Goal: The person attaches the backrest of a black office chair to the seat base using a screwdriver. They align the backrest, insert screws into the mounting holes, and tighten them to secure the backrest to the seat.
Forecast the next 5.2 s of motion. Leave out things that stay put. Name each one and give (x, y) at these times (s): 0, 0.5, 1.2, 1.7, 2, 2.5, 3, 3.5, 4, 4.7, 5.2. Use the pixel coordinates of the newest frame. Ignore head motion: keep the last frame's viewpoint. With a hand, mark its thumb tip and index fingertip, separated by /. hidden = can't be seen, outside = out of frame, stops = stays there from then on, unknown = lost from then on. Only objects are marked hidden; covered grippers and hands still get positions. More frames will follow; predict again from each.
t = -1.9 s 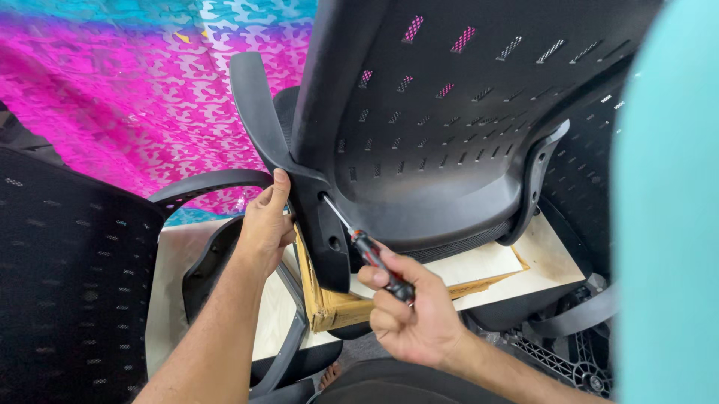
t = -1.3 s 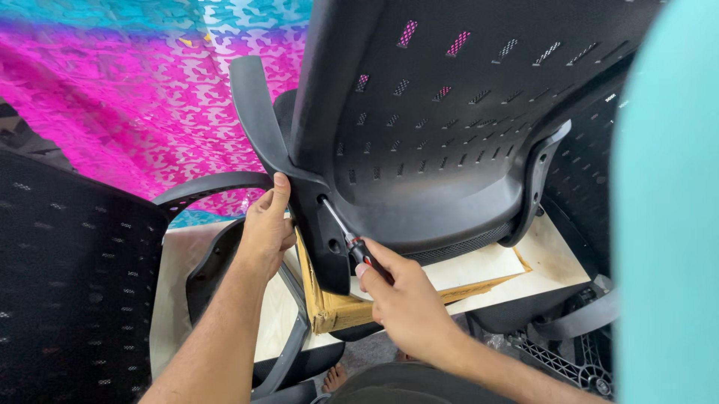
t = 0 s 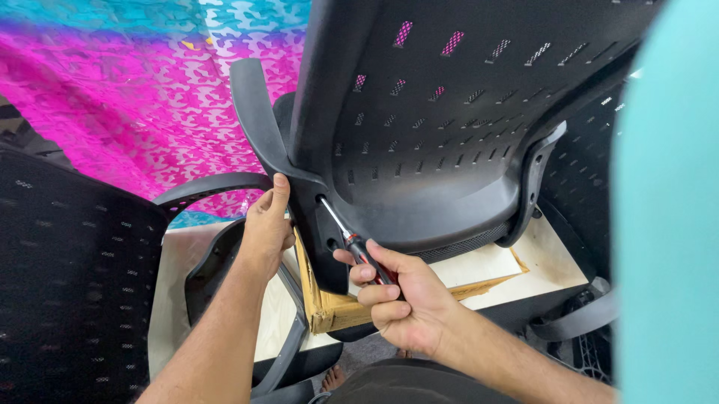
red and black screwdriver: (359, 249) (382, 274) (452, 289) (542, 256) (574, 212) (568, 192) (575, 193) (573, 191) (570, 190) (567, 197) (571, 196)
left hand: (278, 176)/(300, 194) (287, 187)/(256, 187) (313, 207)/(304, 215) (439, 223)/(441, 223) (523, 184)/(512, 184) (543, 154)/(520, 144) (537, 145)/(518, 145) (533, 150)/(520, 146) (567, 190)/(575, 209) (571, 186)/(576, 202) (575, 185)/(582, 201)
right hand: (370, 244)/(341, 258) (383, 279)/(369, 285) (465, 296)/(431, 289) (551, 261)/(532, 252) (583, 210)/(561, 199) (578, 191)/(560, 182) (584, 194)/(561, 188) (580, 198)/(562, 190) (575, 218)/(574, 178) (550, 118)/(530, 114) (551, 121)/(568, 86)

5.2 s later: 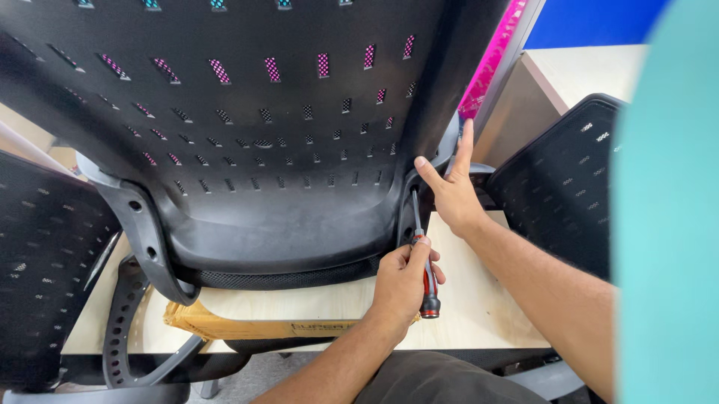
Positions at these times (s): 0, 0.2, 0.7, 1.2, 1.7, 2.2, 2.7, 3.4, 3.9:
left hand: (426, 240)/(438, 261) (426, 240)/(438, 261) (424, 238)/(437, 259) (428, 239)/(436, 262) (432, 235)/(442, 255) (436, 231)/(445, 256) (418, 218)/(429, 242) (428, 223)/(443, 243) (432, 231)/(441, 256)
right hand: (419, 161)/(456, 121) (423, 154)/(425, 128) (418, 155)/(416, 131) (413, 159)/(420, 131) (413, 158)/(423, 132) (411, 158)/(424, 139) (412, 157)/(423, 138) (411, 165)/(423, 131) (411, 165)/(428, 135)

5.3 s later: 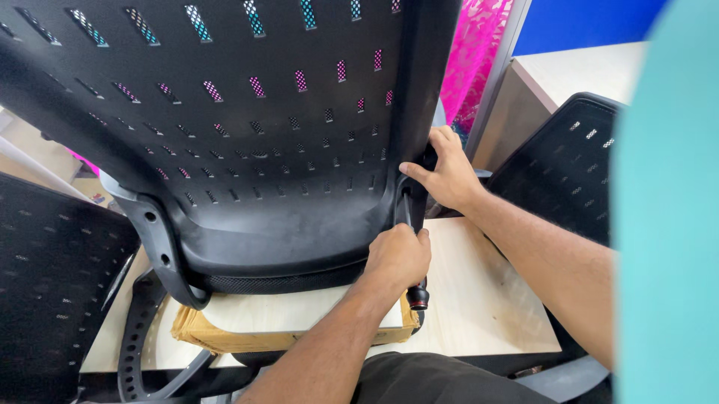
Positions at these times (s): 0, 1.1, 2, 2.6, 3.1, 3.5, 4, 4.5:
red and black screwdriver: (413, 256) (382, 235) (440, 200) (448, 210) (268, 260) (115, 287) (117, 283) (120, 278)
left hand: (426, 232)/(410, 252) (367, 204)/(384, 223) (121, 199)/(155, 228) (151, 224)/(176, 247) (99, 265)/(143, 246) (81, 269)/(145, 247) (89, 271)/(147, 259) (143, 275)/(153, 279)
right hand: (405, 170)/(414, 138) (400, 238)/(392, 226) (410, 209)/(419, 208) (411, 214)/(429, 200) (248, 283)/(254, 280) (138, 298)/(132, 279) (142, 300)/(143, 286) (156, 279)/(137, 267)

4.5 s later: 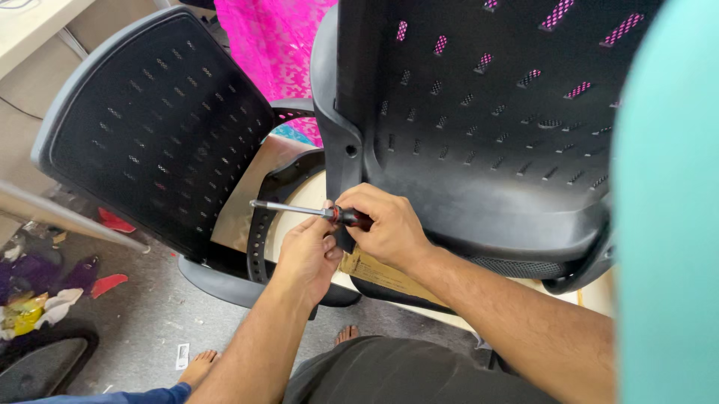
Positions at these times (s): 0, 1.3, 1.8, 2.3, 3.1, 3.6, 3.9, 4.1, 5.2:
red and black screwdriver: (322, 212) (394, 263) (373, 262) (366, 272) (365, 261) (355, 261) (365, 255) stops
left hand: (325, 210)/(334, 218) (343, 197)/(335, 198) (350, 197)/(341, 194) (355, 205)/(348, 204) (361, 195)/(361, 194) (362, 191)/(362, 197) stops
right hand: (352, 224)/(342, 207) (403, 295)/(397, 262) (376, 294)/(380, 264) (357, 299)/(371, 271) (360, 279)/(367, 274) (344, 268)/(341, 264) (351, 279)/(365, 272) (356, 269)/(361, 269) (356, 266)/(356, 265)

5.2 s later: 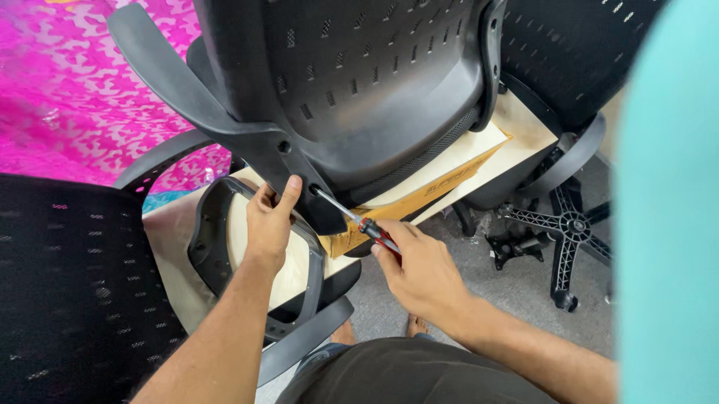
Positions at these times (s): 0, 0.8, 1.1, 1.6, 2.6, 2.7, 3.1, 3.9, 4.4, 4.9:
red and black screwdriver: (364, 226) (360, 232) (350, 239) (352, 229) (358, 234) (356, 230) (352, 232) (352, 227) (356, 233) (353, 235)
left hand: (296, 178)/(297, 187) (310, 207)/(337, 215) (330, 198)/(327, 217) (326, 199)/(340, 211) (294, 182)/(295, 196) (293, 182)/(294, 196) stops
right hand: (369, 241)/(362, 242) (377, 224)/(366, 247) (356, 274)/(363, 248) (360, 253)/(357, 251) (376, 248)/(374, 241) (374, 242)/(369, 245) (363, 229)/(345, 249) (365, 227)/(347, 243) (358, 236)/(348, 242) (371, 242)/(362, 247)

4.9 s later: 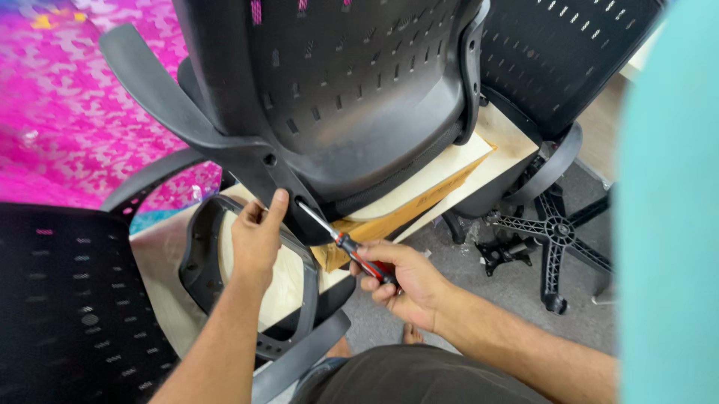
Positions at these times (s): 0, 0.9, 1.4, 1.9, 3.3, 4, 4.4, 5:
left hand: (284, 194)/(284, 209) (271, 190)/(284, 214) (275, 190)/(288, 209) (270, 185)/(273, 212) (309, 219)/(329, 238) (311, 205)/(319, 217) (281, 177)/(283, 196) (282, 176)/(285, 196)
right hand: (366, 252)/(357, 258) (369, 243)/(355, 240) (363, 263)/(366, 242) (352, 263)/(356, 241) (352, 238)/(344, 255) (361, 262)/(359, 258) (361, 252)/(350, 265) (362, 236)/(361, 237)

